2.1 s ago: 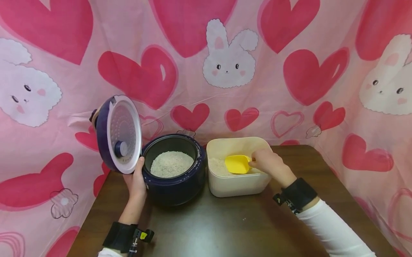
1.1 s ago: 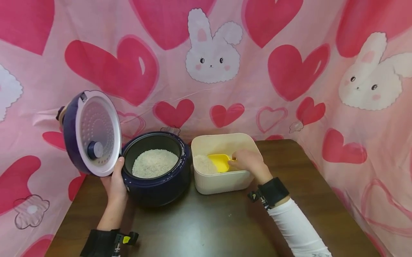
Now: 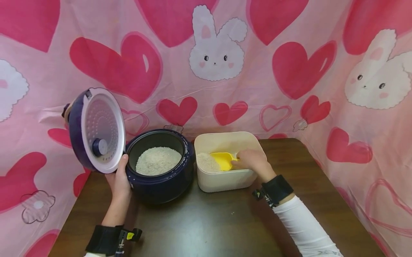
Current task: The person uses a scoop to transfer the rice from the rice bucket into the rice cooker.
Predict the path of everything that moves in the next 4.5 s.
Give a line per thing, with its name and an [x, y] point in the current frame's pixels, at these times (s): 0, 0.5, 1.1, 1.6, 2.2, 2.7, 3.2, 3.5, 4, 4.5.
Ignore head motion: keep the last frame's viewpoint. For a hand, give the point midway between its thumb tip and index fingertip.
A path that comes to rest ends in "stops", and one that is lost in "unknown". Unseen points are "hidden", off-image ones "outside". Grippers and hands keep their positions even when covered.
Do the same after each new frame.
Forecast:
yellow plastic scoop: [226, 161] [227, 161] [226, 161] [226, 161] [223, 161] [224, 154] [231, 149] [233, 148] [223, 142] [196, 137]
right hand: [235, 166] [236, 168] [238, 167] [238, 168] [236, 169] [240, 165] [248, 163] [250, 162] [241, 157] [214, 150]

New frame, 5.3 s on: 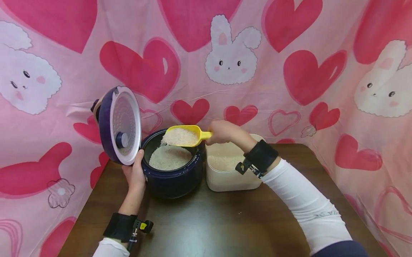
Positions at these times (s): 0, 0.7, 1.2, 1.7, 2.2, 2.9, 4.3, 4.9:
yellow plastic scoop: [192, 135] [190, 134] [190, 133] [187, 129] [188, 125] [186, 127] [240, 142] [250, 151]
right hand: [209, 143] [206, 140] [205, 138] [202, 134] [208, 129] [202, 130] [253, 153] [264, 155]

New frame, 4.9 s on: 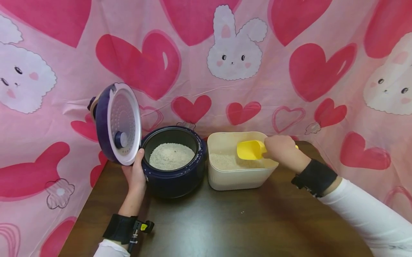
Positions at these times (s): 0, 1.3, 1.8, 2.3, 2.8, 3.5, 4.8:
yellow plastic scoop: [254, 150] [243, 158] [235, 160] [232, 161] [235, 158] [242, 151] [209, 138]
right hand: [268, 154] [256, 161] [247, 166] [244, 166] [252, 166] [260, 164] [221, 149]

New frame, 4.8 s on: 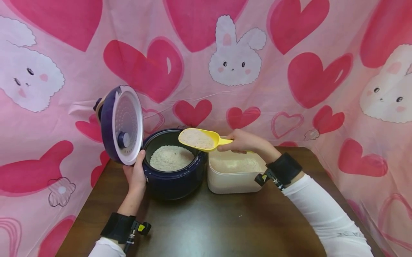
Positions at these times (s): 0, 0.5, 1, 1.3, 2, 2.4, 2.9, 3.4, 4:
yellow plastic scoop: [209, 141] [198, 138] [193, 137] [192, 134] stops
right hand: [220, 152] [212, 148] [207, 146] [206, 143] [205, 141] [205, 141] [205, 139] stops

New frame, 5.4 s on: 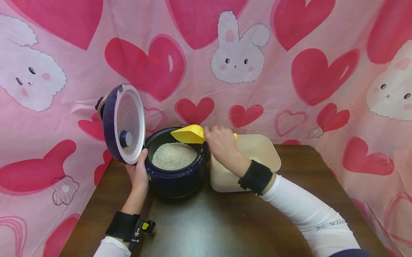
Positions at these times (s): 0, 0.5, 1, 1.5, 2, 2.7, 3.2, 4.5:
yellow plastic scoop: [194, 134] [195, 132] [217, 134] [246, 143] [256, 153] [259, 163] [260, 165] [243, 165]
right hand: [210, 134] [211, 135] [228, 146] [258, 156] [267, 158] [267, 163] [265, 164] [251, 167]

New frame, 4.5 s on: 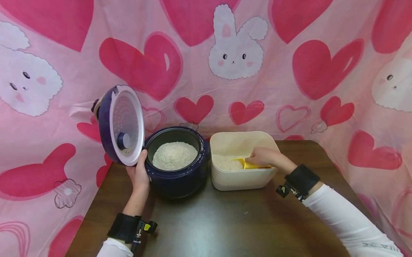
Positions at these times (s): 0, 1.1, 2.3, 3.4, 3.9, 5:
yellow plastic scoop: [245, 163] [241, 161] [249, 149] [221, 138] [202, 135] [194, 132]
right hand: [252, 165] [256, 163] [266, 155] [236, 141] [218, 137] [207, 134]

